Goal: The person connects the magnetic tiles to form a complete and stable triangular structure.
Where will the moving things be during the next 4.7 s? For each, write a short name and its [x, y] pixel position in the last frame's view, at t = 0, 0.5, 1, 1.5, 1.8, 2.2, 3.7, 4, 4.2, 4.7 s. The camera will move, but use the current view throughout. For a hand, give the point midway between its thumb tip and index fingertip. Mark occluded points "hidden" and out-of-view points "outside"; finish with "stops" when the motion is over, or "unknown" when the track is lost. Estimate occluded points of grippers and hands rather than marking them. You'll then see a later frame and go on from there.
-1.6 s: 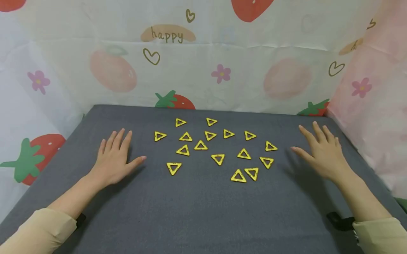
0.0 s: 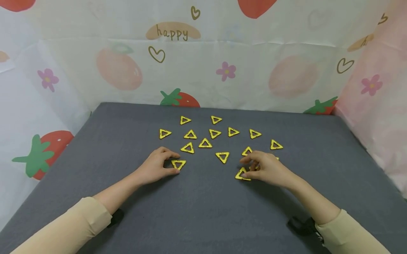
yellow and red triangular magnetic tile: [243, 174] [242, 174] [243, 174] [243, 174] [243, 173] [236, 176] [210, 191] stops
right hand: [236, 167] [236, 169] [236, 171] [236, 172] [236, 172] [229, 170] [204, 182] [205, 182] [205, 182] [206, 186]

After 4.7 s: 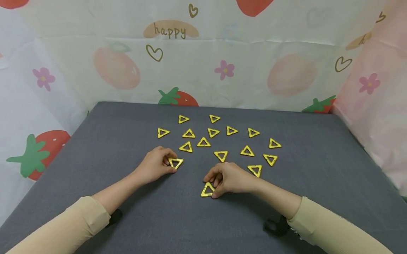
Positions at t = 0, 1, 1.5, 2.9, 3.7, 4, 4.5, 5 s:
yellow and red triangular magnetic tile: [176, 163] [187, 176] [196, 184] [203, 186] stops
left hand: [176, 162] [187, 168] [196, 176] [200, 185] [200, 188] stops
right hand: [205, 185] [204, 185] [205, 185] [206, 185] [205, 185] [205, 184] [221, 167] [249, 160]

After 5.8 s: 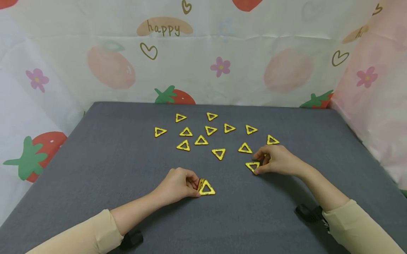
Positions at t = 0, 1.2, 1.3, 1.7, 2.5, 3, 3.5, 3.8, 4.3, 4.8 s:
yellow and red triangular magnetic tile: [253, 167] [251, 166] [250, 166] [241, 170] [225, 176] [218, 179] [215, 182] [213, 183] stops
right hand: [247, 164] [244, 163] [244, 163] [236, 166] [221, 171] [214, 173] [212, 176] [210, 178] [208, 181] [208, 181]

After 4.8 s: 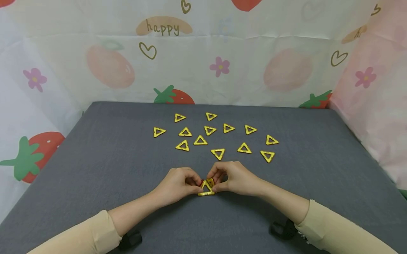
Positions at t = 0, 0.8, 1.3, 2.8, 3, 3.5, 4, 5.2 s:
yellow and red triangular magnetic tile: [268, 156] [268, 156] [268, 156] [268, 156] [268, 156] [268, 156] [268, 157] [259, 159]
right hand: [207, 182] [205, 183] [206, 183] [230, 160] [243, 152] [259, 151] [259, 156] [249, 158]

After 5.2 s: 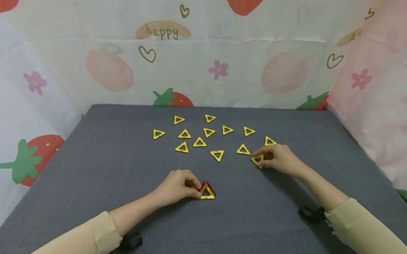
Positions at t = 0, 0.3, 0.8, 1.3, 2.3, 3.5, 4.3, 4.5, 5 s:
yellow and red triangular magnetic tile: [258, 160] [253, 164] [241, 168] [224, 178] [209, 195] [206, 194] stops
right hand: [248, 159] [246, 162] [237, 166] [221, 175] [208, 192] [204, 189] [207, 190] stops

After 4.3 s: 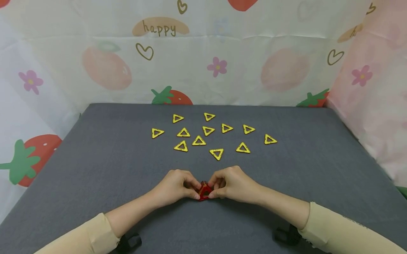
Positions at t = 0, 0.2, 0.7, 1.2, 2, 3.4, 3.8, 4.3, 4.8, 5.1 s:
yellow and red triangular magnetic tile: [205, 194] [205, 194] [205, 194] [205, 194] [205, 197] [219, 181] [257, 151] [288, 152] [292, 150] [294, 150]
yellow and red triangular magnetic tile: [202, 187] [202, 187] [202, 187] [202, 188] [201, 191] [216, 176] [254, 147] [284, 149] [288, 147] [290, 146]
yellow and red triangular magnetic tile: [208, 186] [208, 186] [208, 186] [208, 186] hidden [223, 175] [261, 146] [291, 147] [295, 145] [297, 144]
yellow and red triangular magnetic tile: [205, 192] [205, 192] [205, 191] [205, 191] [205, 193] [220, 178] [259, 149] [289, 150] [294, 148] [295, 147]
left hand: [200, 189] [200, 191] [199, 191] [199, 192] [202, 185] [197, 184] [192, 184] stops
right hand: [206, 189] [207, 189] [207, 190] [206, 191] [206, 190] [220, 176] [255, 150] [283, 149] [287, 147] [288, 146]

